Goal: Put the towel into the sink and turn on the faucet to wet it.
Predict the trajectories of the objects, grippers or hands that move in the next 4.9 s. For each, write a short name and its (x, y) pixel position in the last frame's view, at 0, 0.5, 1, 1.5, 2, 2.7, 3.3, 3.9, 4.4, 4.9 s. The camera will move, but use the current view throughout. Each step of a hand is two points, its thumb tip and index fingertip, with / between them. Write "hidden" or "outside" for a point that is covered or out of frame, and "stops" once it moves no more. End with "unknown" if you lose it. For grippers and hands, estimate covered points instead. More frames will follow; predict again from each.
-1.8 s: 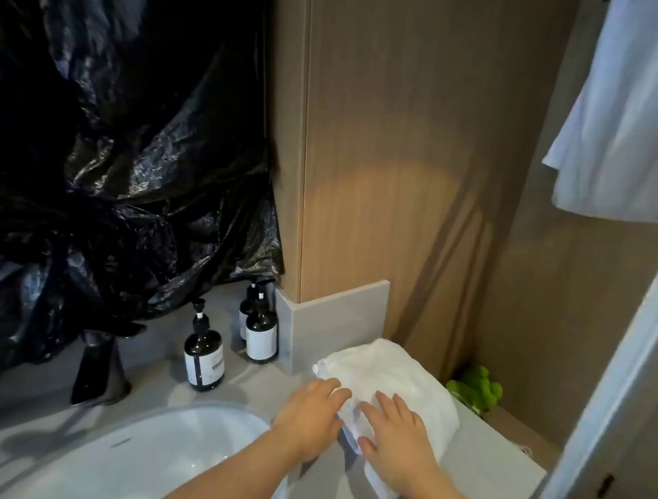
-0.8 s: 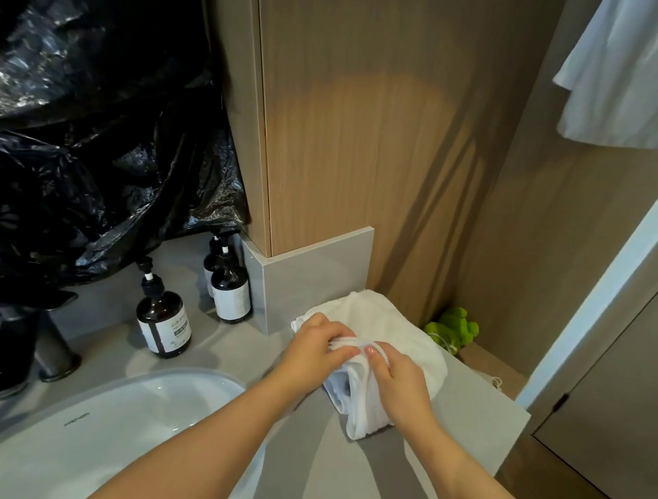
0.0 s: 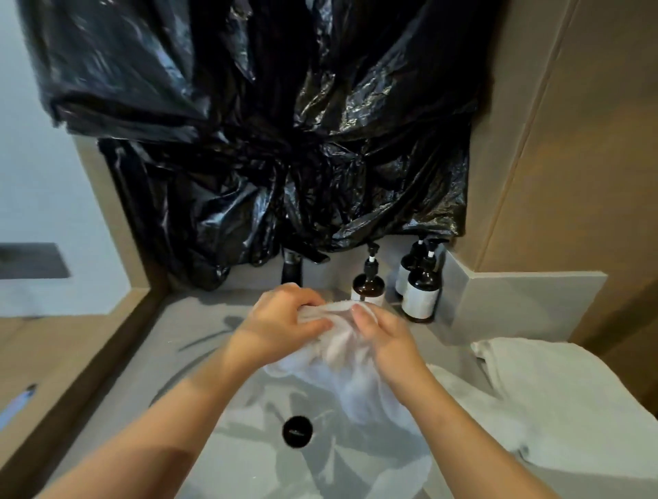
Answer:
white towel: (344, 365) (262, 400) (279, 388) (324, 422) stops
white towel: (571, 406) (571, 406) (571, 406) (571, 406) (571, 406) (587, 392) (546, 391) (268, 376) (205, 375) (236, 398)
left hand: (332, 320)/(330, 311) (238, 361)/(233, 355) (211, 336)/(222, 322) (329, 372)/(338, 350) (455, 404)/(469, 391) (508, 398)/(514, 397) (464, 394)/(459, 395) (302, 320)/(291, 340) (232, 321)/(212, 326) (254, 347)/(237, 344)
right hand: (351, 304)/(336, 308) (293, 316)/(284, 328) (336, 300)/(351, 328) (369, 370)/(367, 362) (506, 407)/(527, 392) (552, 419)/(548, 429) (476, 397)/(480, 403) (315, 340)/(310, 343) (329, 322)/(323, 325) (326, 330)/(321, 333)

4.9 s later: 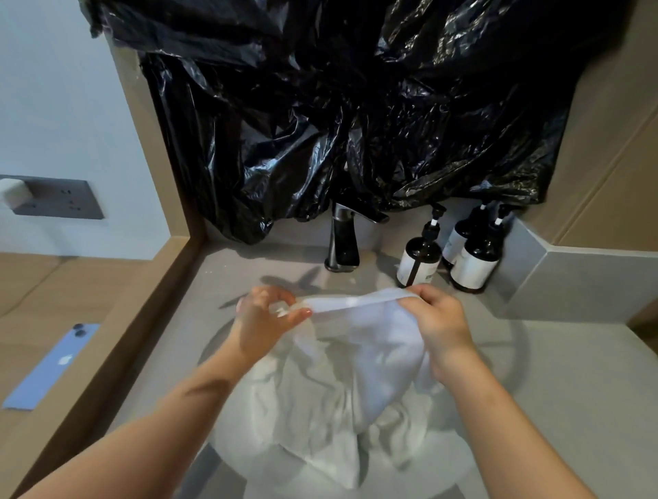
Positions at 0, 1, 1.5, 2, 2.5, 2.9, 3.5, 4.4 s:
white towel: (339, 370) (347, 354) (363, 362) (385, 370) (388, 336) (381, 376) (354, 365) (358, 386)
left hand: (316, 309)/(297, 304) (321, 314)/(307, 293) (315, 362)/(312, 340) (364, 368)/(346, 329) (320, 299)/(320, 283) (285, 340)/(286, 338) (306, 330)/(311, 330) (322, 354)/(324, 323)
right hand: (397, 300)/(396, 302) (377, 313)/(377, 314) (385, 316)/(389, 330) (398, 309)/(381, 313) (447, 276)/(436, 267) (432, 317)/(424, 309) (377, 354)/(366, 343) (398, 206)/(385, 198)

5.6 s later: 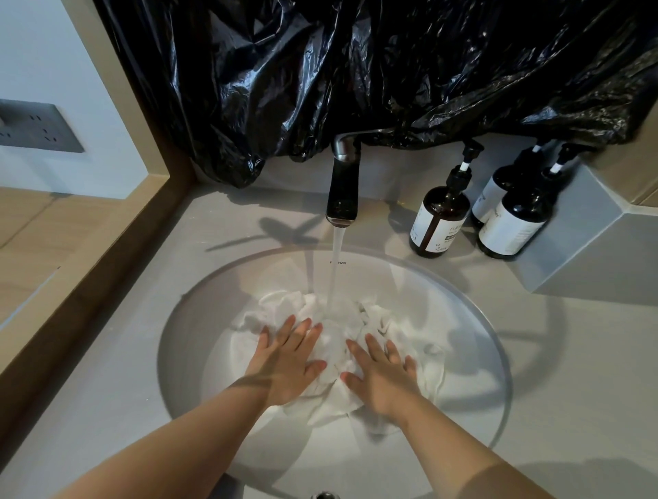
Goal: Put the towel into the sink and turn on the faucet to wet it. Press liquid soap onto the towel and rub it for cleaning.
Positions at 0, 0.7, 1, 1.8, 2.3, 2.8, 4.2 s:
brown soap pump bottle with white label: (439, 217) (439, 217) (439, 217) (434, 221) (418, 287) (364, 363) (346, 394)
left hand: (331, 358)/(320, 317) (325, 357)/(318, 319) (324, 355)/(318, 318) (325, 354)/(318, 318) (322, 349)/(316, 317) (299, 323)/(302, 318) (238, 327)/(253, 322)
right hand: (343, 367)/(349, 335) (342, 367)/(348, 334) (342, 362)/(348, 334) (434, 177)/(456, 176) (433, 241)/(485, 195) (366, 297)/(383, 260) (313, 337)/(312, 290)

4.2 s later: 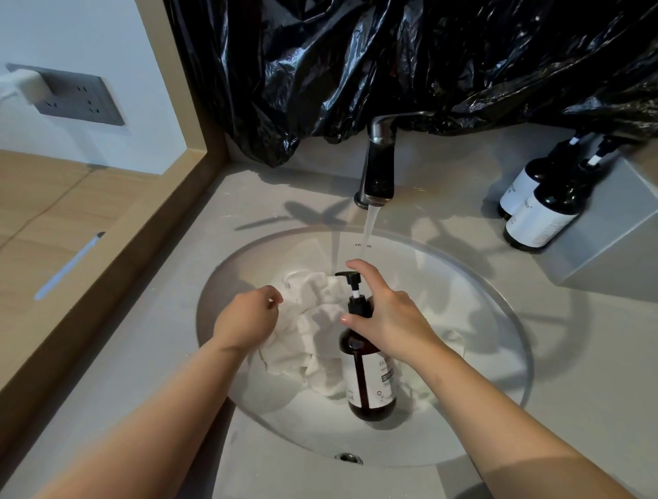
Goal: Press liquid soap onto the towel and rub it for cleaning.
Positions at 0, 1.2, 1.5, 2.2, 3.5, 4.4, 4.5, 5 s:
white towel: (314, 334) (314, 334) (314, 334) (314, 334) (357, 332) (352, 341) (351, 341) (350, 348)
brown soap pump bottle with white label: (368, 368) (413, 358) (442, 256) (453, 206) (459, 204) stops
left hand: (266, 299)/(279, 297) (315, 302)/(321, 299) (330, 296)/(334, 292) (324, 287)/(328, 284) (332, 286)/(322, 302) (343, 305)/(334, 300) (342, 305)/(336, 296) (337, 313)/(331, 306)
right hand: (341, 310)/(342, 266) (406, 309)/(436, 242) (448, 210)/(500, 153) (459, 169)/(500, 128) (372, 302)/(374, 316) (346, 322)/(360, 300) (346, 321)/(360, 300) (349, 318)/(359, 304)

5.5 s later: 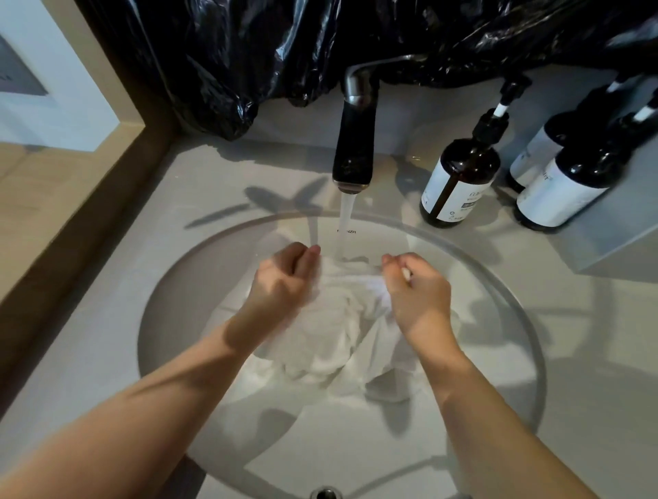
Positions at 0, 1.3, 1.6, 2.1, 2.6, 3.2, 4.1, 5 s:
white towel: (339, 329) (335, 344) (333, 327) (336, 363) (341, 323) (335, 355) (332, 369) (335, 377)
left hand: (314, 245)/(306, 274) (315, 271)/(313, 288) (314, 248)/(309, 254) (330, 307)/(326, 290) (304, 237)/(298, 257) (326, 283)/(318, 273) (323, 310)/(312, 280) (320, 307)/(308, 321)
right hand: (385, 254)/(384, 278) (339, 287)/(352, 305) (356, 251)/(356, 283) (341, 343)/(354, 297) (366, 266)/(392, 282) (337, 303)/(343, 275) (326, 344)/(336, 287) (344, 323)/(338, 334)

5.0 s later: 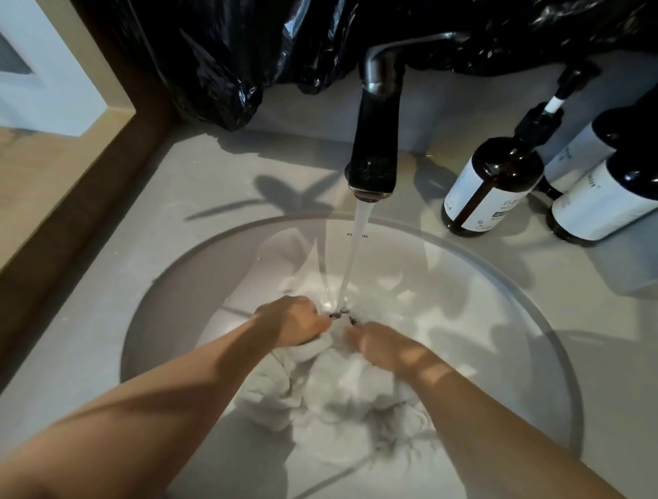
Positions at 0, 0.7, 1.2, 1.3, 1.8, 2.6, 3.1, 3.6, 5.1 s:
white towel: (339, 391) (332, 397) (348, 368) (350, 385) (351, 387) (346, 384) (349, 344) (345, 329) (345, 340)
left hand: (326, 316)/(312, 330) (315, 323)/(303, 334) (327, 271)/(316, 250) (339, 297)/(322, 256) (335, 335)/(336, 294) (325, 347)/(326, 352) (333, 257)/(334, 276) (328, 228)/(344, 255) (329, 257)/(344, 266)
right hand: (352, 335)/(344, 344) (339, 340)/(340, 344) (374, 273)/(376, 262) (353, 305)/(360, 269) (340, 347)/(350, 303) (373, 351)/(371, 364) (383, 264)/(398, 260) (392, 265)/(392, 252) (356, 237)/(352, 268)

